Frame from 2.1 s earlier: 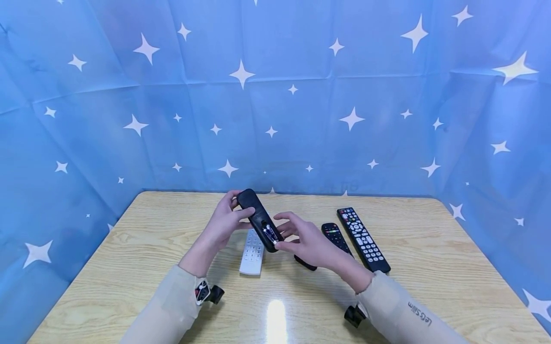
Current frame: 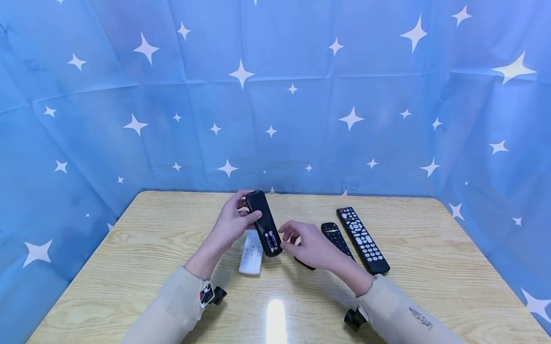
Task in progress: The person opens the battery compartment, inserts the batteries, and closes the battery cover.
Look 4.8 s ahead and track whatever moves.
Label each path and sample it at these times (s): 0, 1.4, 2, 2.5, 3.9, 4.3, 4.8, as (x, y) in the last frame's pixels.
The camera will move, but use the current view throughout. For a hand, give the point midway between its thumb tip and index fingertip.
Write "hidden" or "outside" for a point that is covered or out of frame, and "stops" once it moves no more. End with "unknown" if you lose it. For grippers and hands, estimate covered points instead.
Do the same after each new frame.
black battery cover: (305, 264) (302, 260) (290, 252) (281, 247) (275, 248) stops
right hand: (286, 240) (303, 251) (295, 245) (288, 241) (283, 242) (282, 240) (284, 232)

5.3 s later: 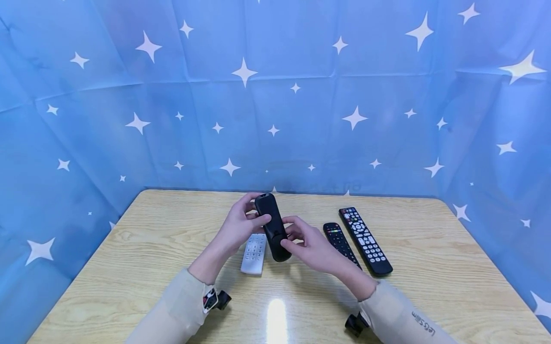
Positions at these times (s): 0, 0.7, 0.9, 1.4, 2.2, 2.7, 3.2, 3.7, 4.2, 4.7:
black rounded remote control: (274, 227) (275, 226) (275, 226) (276, 225) (282, 221) (282, 223) (281, 225) (270, 221) (249, 220) (232, 229)
left hand: (275, 207) (277, 206) (277, 206) (279, 205) (285, 205) (286, 206) (287, 207) (276, 202) (260, 203) (245, 214)
right hand: (287, 232) (286, 233) (288, 233) (289, 232) (293, 224) (292, 225) (292, 229) (294, 240) (304, 247) (316, 254)

